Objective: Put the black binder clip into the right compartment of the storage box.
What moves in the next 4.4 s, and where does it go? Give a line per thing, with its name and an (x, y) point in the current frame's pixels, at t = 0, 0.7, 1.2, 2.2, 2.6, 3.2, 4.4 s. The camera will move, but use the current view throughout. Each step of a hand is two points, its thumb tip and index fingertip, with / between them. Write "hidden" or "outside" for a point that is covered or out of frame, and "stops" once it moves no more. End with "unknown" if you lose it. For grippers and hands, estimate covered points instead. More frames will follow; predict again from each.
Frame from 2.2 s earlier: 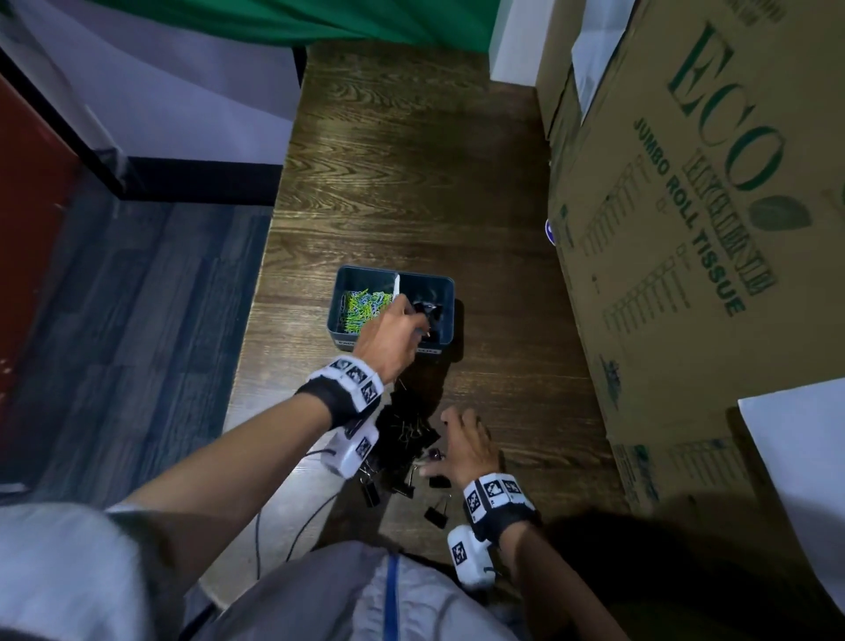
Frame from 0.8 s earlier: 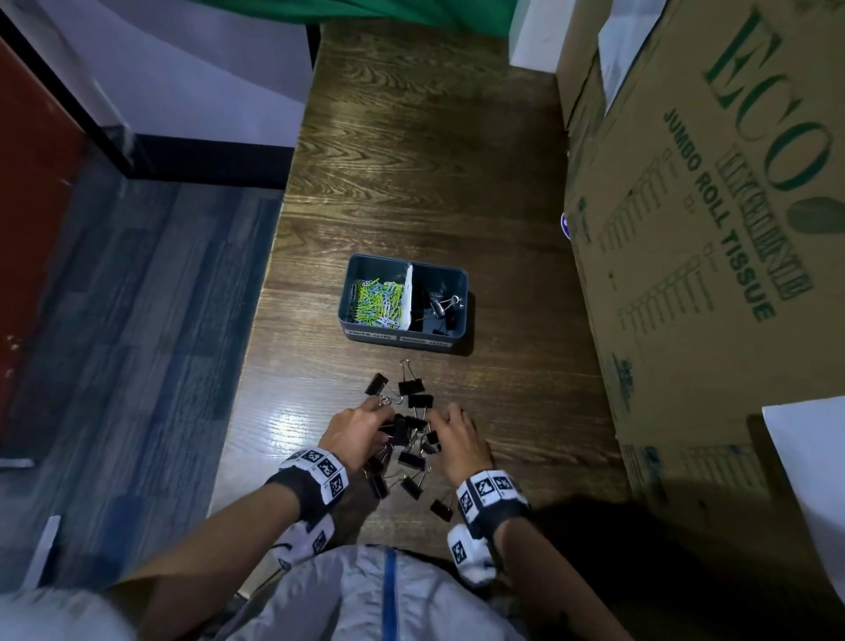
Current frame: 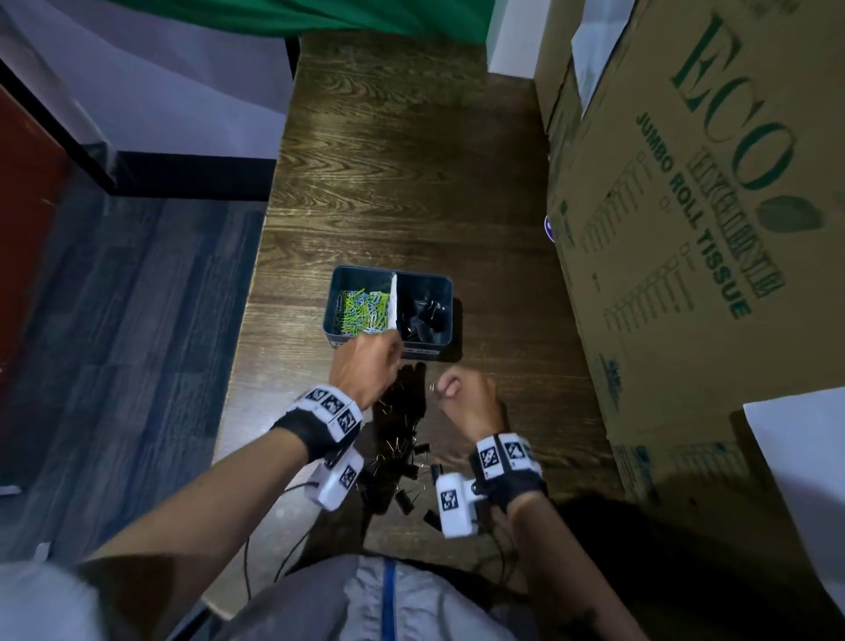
black binder clip: (405, 408) (405, 408) (405, 408) (405, 408) (405, 408) hidden (429, 424)
black binder clip: (433, 519) (433, 519) (420, 489) (427, 479) (427, 479) (427, 479) hidden
black binder clip: hidden hidden hidden (437, 432) (435, 323) hidden hidden
black binder clip: hidden hidden hidden (388, 434) (386, 434) (421, 339) hidden
left hand: (394, 353)/(399, 352) (400, 439)/(409, 399) (375, 515)/(387, 415) (380, 454)/(385, 422) (387, 452)/(379, 422) (431, 348)/(421, 331) (380, 425)/(389, 407)
right hand: (444, 400)/(436, 392) (431, 512)/(437, 456) (421, 510)/(415, 412) (433, 433)/(426, 434) (426, 342)/(428, 305) (425, 471)/(434, 407) (421, 434)/(420, 408)

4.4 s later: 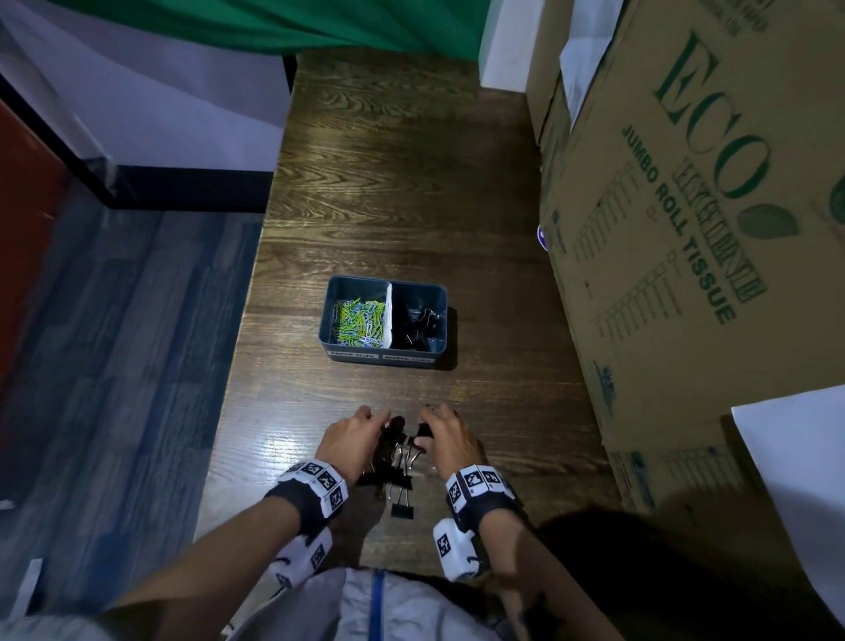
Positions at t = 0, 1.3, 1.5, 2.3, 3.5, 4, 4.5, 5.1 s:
black binder clip: (401, 510) (401, 510) (401, 510) (401, 510) (399, 478) hidden hidden hidden
black binder clip: hidden hidden (409, 453) (438, 405) hidden hidden hidden hidden
black binder clip: hidden hidden hidden hidden (376, 439) (379, 448) (399, 347) hidden
left hand: (376, 433)/(385, 415) (358, 488)/(389, 425) (368, 478)/(401, 422) (383, 451)/(379, 432) (361, 474)/(388, 435) (370, 458)/(368, 459) (401, 348)/(399, 353) (373, 490)/(391, 417)
right hand: (417, 442)/(416, 416) (420, 500)/(411, 430) (428, 471)/(405, 430) (429, 405)/(430, 404) (404, 497)/(410, 441) (422, 456)/(425, 443) (446, 415)/(441, 411) (433, 438)/(435, 389)

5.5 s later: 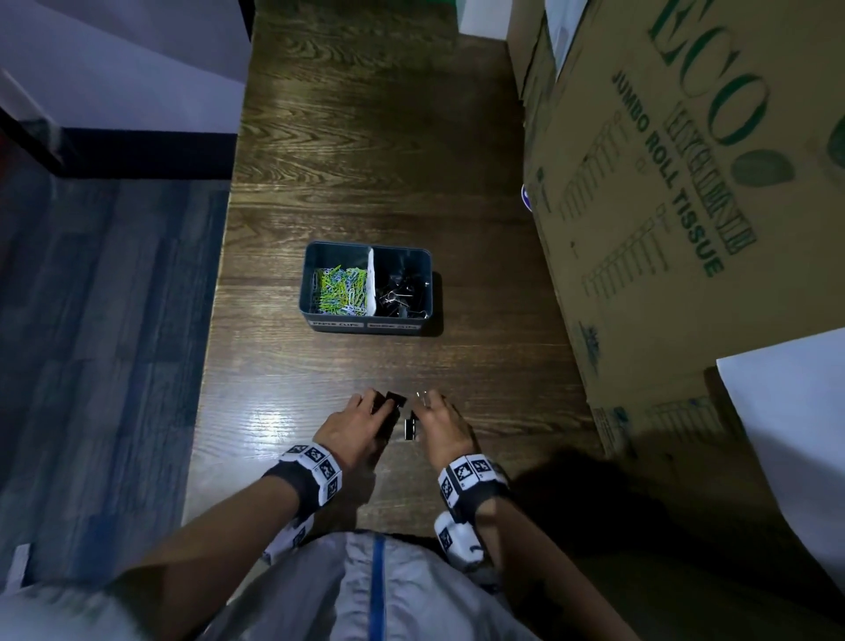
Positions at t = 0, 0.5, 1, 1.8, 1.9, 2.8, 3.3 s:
black binder clip: (395, 400) (398, 411) (415, 292) hidden hidden hidden hidden
black binder clip: (409, 428) (409, 428) (409, 428) (409, 428) (393, 402) (442, 380) (426, 285)
left hand: (377, 440)/(392, 396) (377, 427)/(385, 401) (413, 306)/(419, 275) (366, 451)/(370, 430) (364, 452)/(370, 432) (391, 425)/(412, 385) (367, 470)/(373, 445)
right hand: (426, 428)/(412, 406) (415, 431)/(417, 413) (430, 398)/(425, 394) (402, 430)/(406, 384) (402, 429)/(407, 389) (426, 399)/(429, 391) (417, 304)/(420, 279)

